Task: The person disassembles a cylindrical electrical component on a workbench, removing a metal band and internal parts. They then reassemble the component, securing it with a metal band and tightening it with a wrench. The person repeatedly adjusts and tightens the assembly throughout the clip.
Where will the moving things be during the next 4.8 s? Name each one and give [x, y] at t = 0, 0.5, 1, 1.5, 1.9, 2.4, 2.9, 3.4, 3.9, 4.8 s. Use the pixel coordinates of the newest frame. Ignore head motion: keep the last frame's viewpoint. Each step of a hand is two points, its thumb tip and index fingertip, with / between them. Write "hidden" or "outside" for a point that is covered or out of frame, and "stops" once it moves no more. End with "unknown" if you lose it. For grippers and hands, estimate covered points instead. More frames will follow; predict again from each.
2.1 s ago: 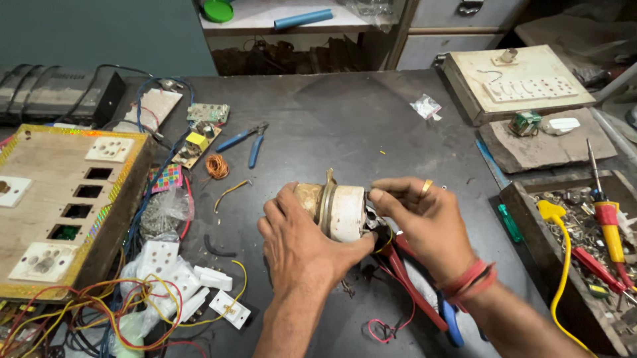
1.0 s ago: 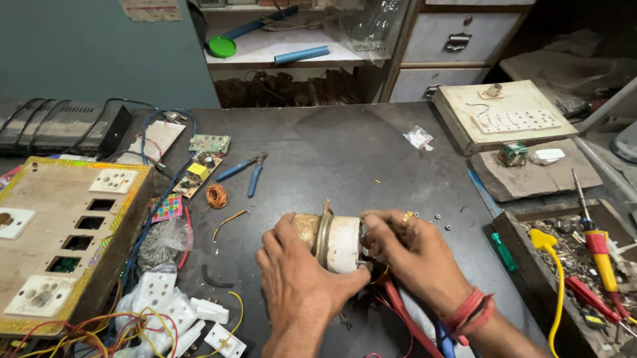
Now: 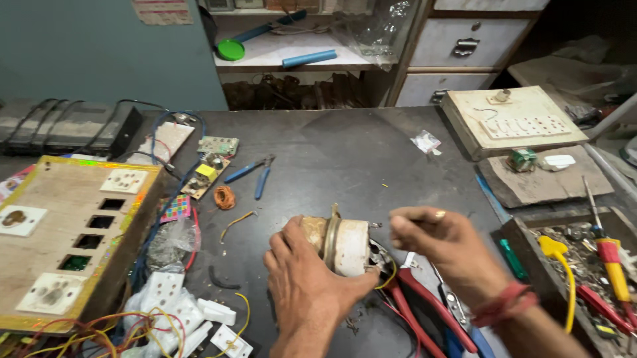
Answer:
right hand: [400, 226]/[394, 223] [381, 233]/[375, 224] [379, 231]/[374, 224] [378, 234]/[374, 224] [380, 235]/[373, 224] [382, 231]/[375, 222] [382, 236]/[376, 223] [383, 234]/[377, 223] [378, 229]/[375, 229] [378, 217]/[373, 244]

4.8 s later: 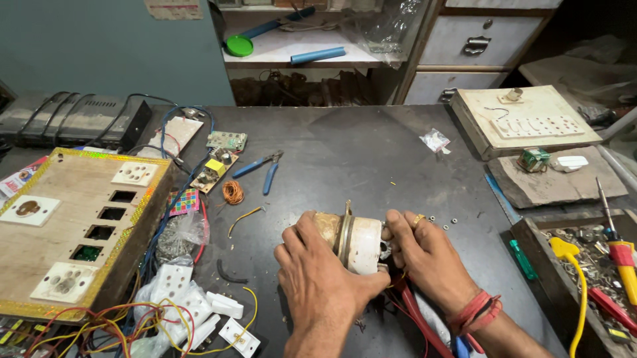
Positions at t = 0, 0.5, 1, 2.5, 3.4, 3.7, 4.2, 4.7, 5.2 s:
right hand: [391, 215]/[385, 242] [419, 238]/[423, 243] [395, 279]/[385, 269] [401, 231]/[394, 224] [394, 230]/[386, 224] [400, 212]/[387, 246] [428, 203]/[393, 254] [440, 200]/[397, 239] [432, 204]/[392, 249]

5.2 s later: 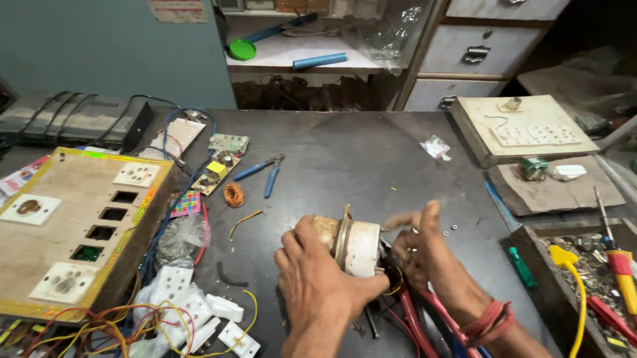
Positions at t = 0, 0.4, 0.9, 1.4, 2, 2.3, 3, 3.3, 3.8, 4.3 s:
red-handled pliers: [414, 294] [415, 294] [477, 300] [502, 285] stops
short thin dark wire piece: hidden hidden [420, 227] [420, 227] [420, 227] [421, 226] [389, 244] [371, 254] hidden hidden
left hand: [380, 282]/[309, 219] [382, 279]/[307, 216] [379, 280]/[308, 219] [379, 279]/[310, 219] [378, 281]/[309, 221] [379, 280]/[309, 219] [387, 300]/[311, 217] [387, 292]/[305, 217] stops
right hand: [436, 210]/[395, 254] [402, 283]/[420, 256] [459, 303]/[472, 275] [443, 260]/[452, 254] [451, 249]/[440, 223] [442, 243]/[439, 236] [426, 247]/[423, 246] [395, 268]/[388, 260] [410, 252]/[403, 231] [465, 228]/[470, 224]

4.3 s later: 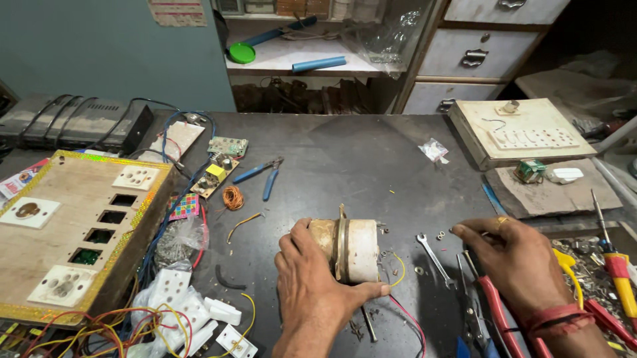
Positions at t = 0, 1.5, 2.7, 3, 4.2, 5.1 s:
left hand: [385, 293]/[306, 220] [386, 293]/[309, 222] [386, 295]/[308, 224] [384, 290]/[307, 225] [374, 290]/[295, 232] [350, 278]/[309, 261]
right hand: [462, 231]/[467, 227] [474, 234]/[468, 219] [426, 249]/[409, 236] [412, 261]/[392, 244] [413, 259]/[402, 248] [404, 262]/[401, 256]

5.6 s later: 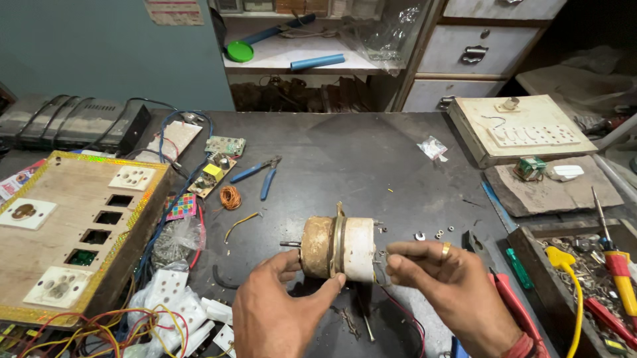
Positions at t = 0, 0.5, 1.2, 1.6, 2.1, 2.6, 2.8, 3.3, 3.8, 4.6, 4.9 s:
small metal nut: [440, 232] [440, 232] [440, 232] [440, 232] [440, 232] [440, 232] [440, 232] [417, 244] [393, 257] [378, 257] [382, 260]
left hand: [341, 280]/[306, 258] [309, 259]/[296, 253] [328, 266]/[302, 257] [326, 261]/[301, 258] stops
right hand: [397, 263]/[388, 253] [386, 272]/[376, 259] [383, 271]/[381, 259] [386, 271]/[383, 263] [385, 273]/[384, 266] [381, 272]/[379, 258] [378, 274]/[374, 258] [443, 239]/[437, 230] [408, 266]/[397, 255] [384, 269]/[378, 269] [415, 246]/[386, 272]

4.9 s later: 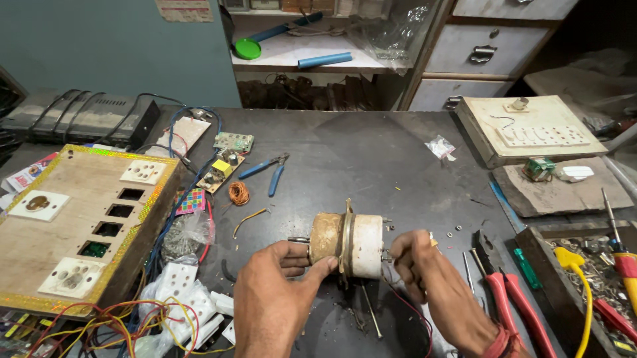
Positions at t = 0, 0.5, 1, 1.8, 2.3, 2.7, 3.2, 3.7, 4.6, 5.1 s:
left hand: [333, 257]/[311, 257] [333, 257]/[310, 258] [332, 258]/[307, 258] [332, 260]/[308, 259] [333, 260]/[311, 259] [333, 260]/[310, 261] [333, 259]/[311, 258] [334, 259]/[311, 259] [370, 288]/[338, 205] [368, 283]/[343, 203]
right hand: [425, 244]/[394, 270] [432, 238]/[406, 282] [390, 260]/[396, 273] [388, 259]/[393, 267] [395, 245]/[384, 257] [392, 254]/[393, 270] [391, 251]/[382, 262] [389, 264]/[391, 269] [404, 297]/[398, 284] [434, 285]/[431, 297]

